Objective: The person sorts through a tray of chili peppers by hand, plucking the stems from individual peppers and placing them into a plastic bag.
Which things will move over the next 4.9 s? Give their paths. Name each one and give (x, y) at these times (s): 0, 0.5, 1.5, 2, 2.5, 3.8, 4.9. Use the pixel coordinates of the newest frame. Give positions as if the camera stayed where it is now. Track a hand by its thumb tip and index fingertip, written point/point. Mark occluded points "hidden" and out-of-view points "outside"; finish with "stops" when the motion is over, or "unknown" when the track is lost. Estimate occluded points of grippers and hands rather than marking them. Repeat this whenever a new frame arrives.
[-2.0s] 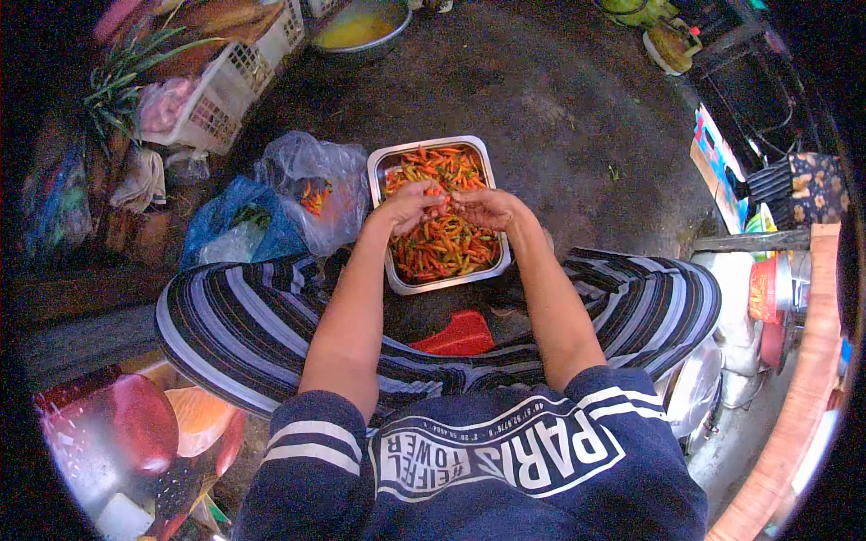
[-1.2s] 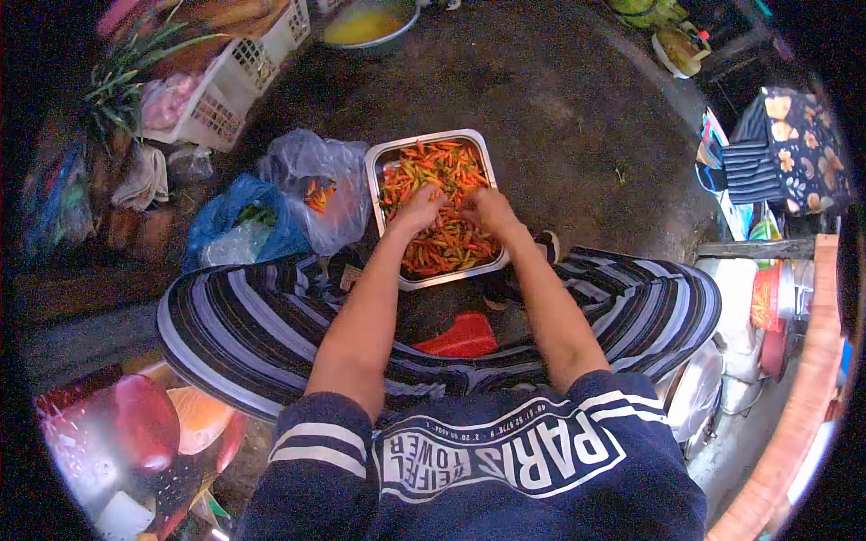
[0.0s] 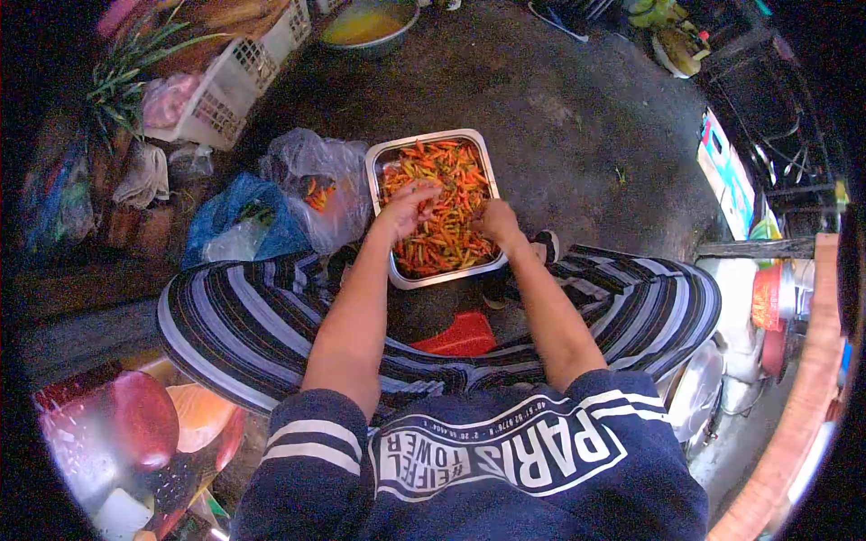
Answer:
handful of chili peppers: (424, 203) (436, 209) (422, 202) (418, 188) (432, 194) (416, 195) (422, 228)
left hand: (435, 186)/(435, 188) (445, 198)/(446, 200) (430, 184)/(427, 187) (435, 185)/(432, 188) (446, 200)/(445, 196) (429, 188)/(426, 193) (439, 218)/(439, 222)
right hand: (475, 224)/(483, 215) (468, 204)/(470, 205) (449, 228)/(455, 221) (455, 207)/(455, 202) (459, 193)/(458, 197) (517, 201)/(523, 197) (481, 210)/(485, 212)

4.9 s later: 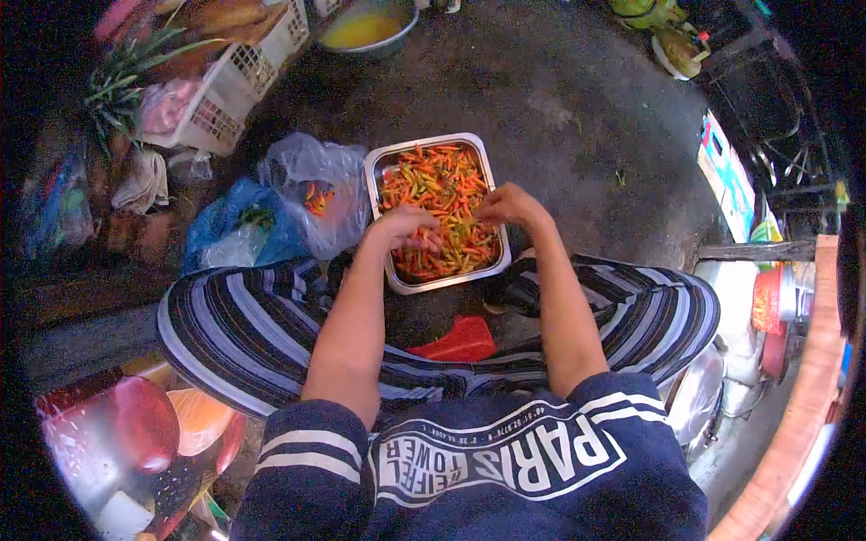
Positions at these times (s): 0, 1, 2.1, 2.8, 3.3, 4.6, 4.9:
handful of chili peppers: (421, 234) (427, 192) (418, 190) (423, 186) (416, 209) (428, 198) (411, 193)
left hand: (438, 223)/(438, 228) (448, 193)/(446, 194) (432, 191)/(431, 191) (439, 194)/(437, 189) (432, 203)/(432, 203) (441, 210)/(442, 204) (426, 198)/(423, 193)
right hand: (480, 216)/(484, 218) (459, 188)/(457, 188) (451, 225)/(455, 218) (448, 191)/(452, 186) (456, 205)/(455, 202) (451, 202)/(453, 205) (459, 215)/(457, 208)

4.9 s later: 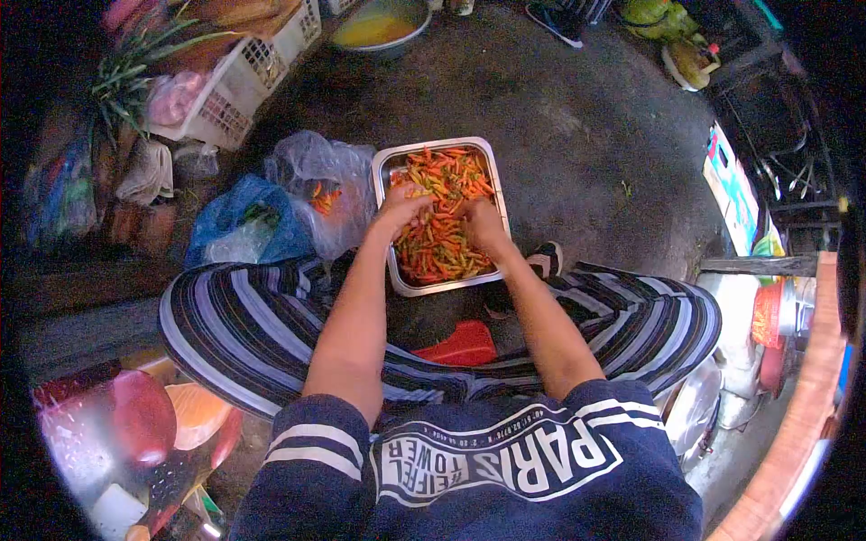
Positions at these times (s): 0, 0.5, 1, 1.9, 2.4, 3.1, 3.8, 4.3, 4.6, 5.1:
handful of chili peppers: (418, 196) (401, 200) (421, 195) (423, 188) (403, 193) (417, 184) (411, 193) (415, 186) (412, 192) (398, 191)
left hand: (434, 202)/(430, 197) (417, 203)/(414, 198) (439, 199)/(433, 189) (442, 196)/(440, 186) (422, 198)/(417, 189) (439, 193)/(436, 186) (432, 199)/(430, 191) (434, 192)/(424, 187) (432, 198)/(419, 186) (417, 199)/(410, 191)
right hand: (465, 220)/(464, 213) (437, 223)/(445, 217) (450, 196)/(448, 194) (459, 187)/(451, 188) (440, 213)/(445, 206) (448, 183)/(447, 184) (460, 209)/(460, 197) (448, 203)/(452, 199) (446, 203)/(449, 198) (440, 212)/(442, 203)

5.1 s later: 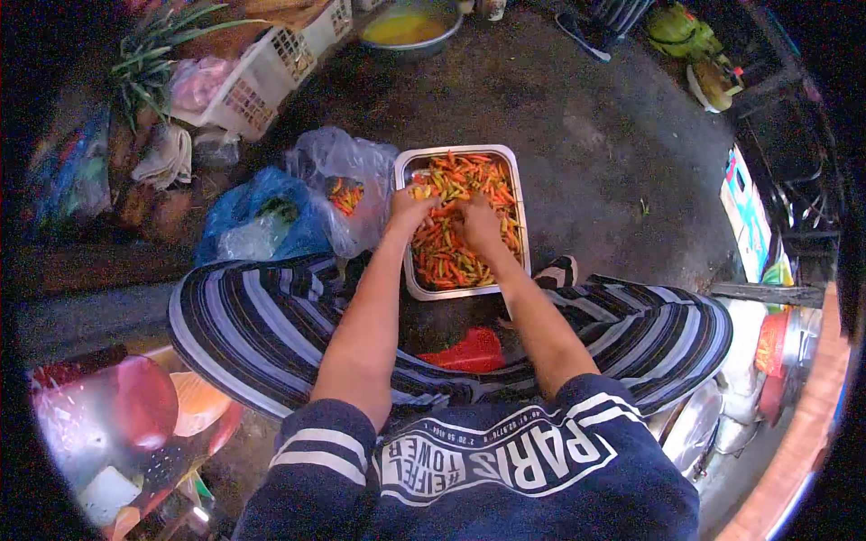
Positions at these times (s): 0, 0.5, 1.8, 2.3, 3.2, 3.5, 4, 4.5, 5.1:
handful of chili peppers: (421, 193) (431, 210) (336, 196) hidden hidden hidden hidden hidden hidden
handful of chili peppers: hidden hidden hidden hidden hidden (402, 206) (433, 203) (442, 211) (435, 216)
orange-red chili pepper: hidden hidden (504, 218) (480, 194) (455, 202) hidden hidden hidden hidden
left hand: (439, 203)/(432, 194) (450, 195)/(444, 196) (335, 182)/(339, 185) (403, 143)/(399, 137) (444, 184)/(448, 185) (398, 188)/(402, 191) (431, 193)/(430, 194) (457, 202)/(452, 203) (448, 203)/(441, 206)
right hand: (460, 217)/(463, 209) (461, 197)/(463, 192) (498, 226)/(505, 223) (484, 193)/(488, 192) (468, 204)/(467, 204) (424, 237)/(420, 230) (463, 209)/(469, 204) (466, 204)/(461, 204) (481, 219)/(479, 210)

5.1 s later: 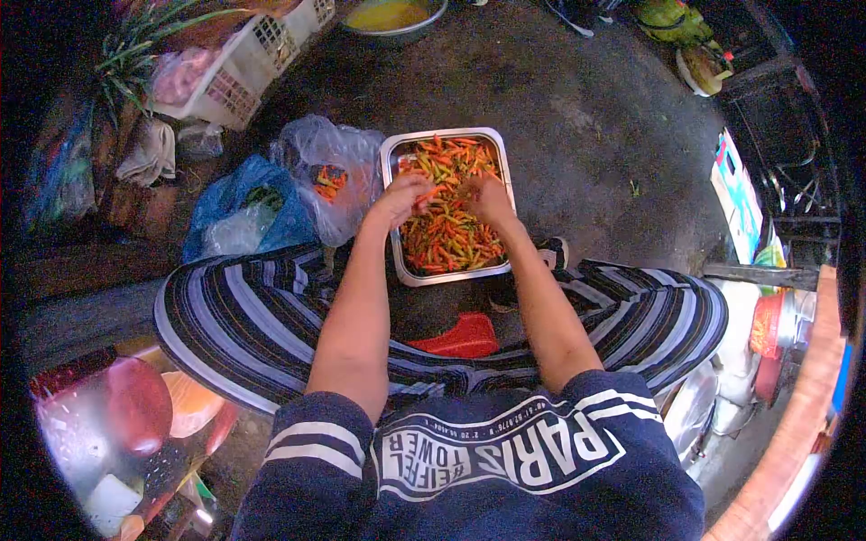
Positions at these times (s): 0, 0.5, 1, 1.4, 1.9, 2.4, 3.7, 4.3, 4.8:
handful of chili peppers: (422, 199) (432, 185) (424, 186) (414, 192) (410, 177) (427, 179) (422, 175) (390, 169) (412, 181)
left hand: (435, 186)/(428, 189) (436, 179)/(437, 184) (440, 181)/(437, 183) (426, 174)/(427, 178) (423, 175)/(422, 180) (444, 184)/(442, 181) (436, 180)/(438, 181) (409, 167)/(406, 169) (428, 184)/(429, 182)
right hand: (469, 202)/(467, 193) (450, 201)/(456, 190) (450, 179)/(449, 179) (449, 188)/(448, 186) (450, 193)/(450, 189) (455, 178)/(453, 177) (448, 181)/(449, 179) (434, 190)/(435, 181) (439, 182)/(439, 175)

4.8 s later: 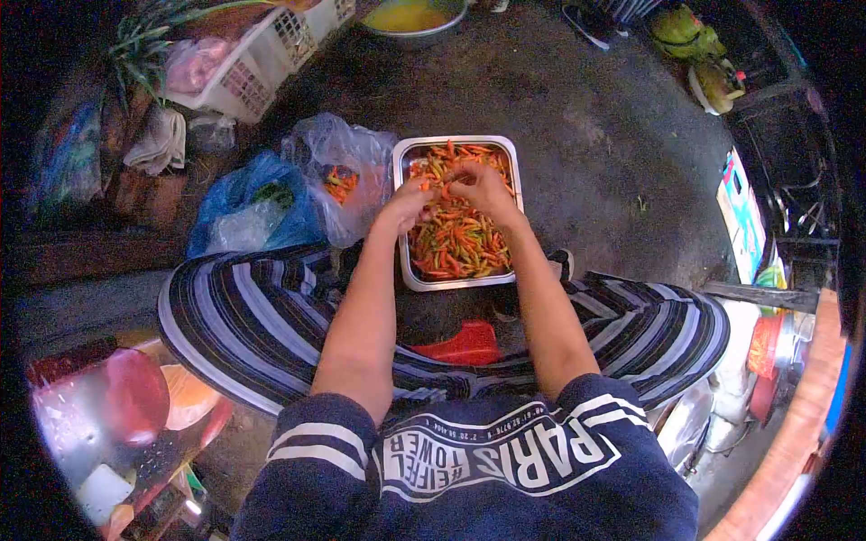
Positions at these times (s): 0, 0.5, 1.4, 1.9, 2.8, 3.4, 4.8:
handful of chili peppers: (424, 185) (434, 182) (409, 178) (437, 194) (441, 186) (430, 185) (453, 192)
left hand: (439, 189)/(440, 187) (450, 183)/(451, 182) (428, 178)/(425, 175) (451, 199)/(449, 195) (457, 188)/(456, 187) (448, 188)/(444, 185) (472, 191)/(474, 191)
right hand: (450, 188)/(451, 181) (461, 183)/(460, 181) (451, 212)/(449, 201) (462, 194)/(460, 195) (469, 185)/(466, 186) (472, 204)/(478, 200) (492, 188)/(491, 191)

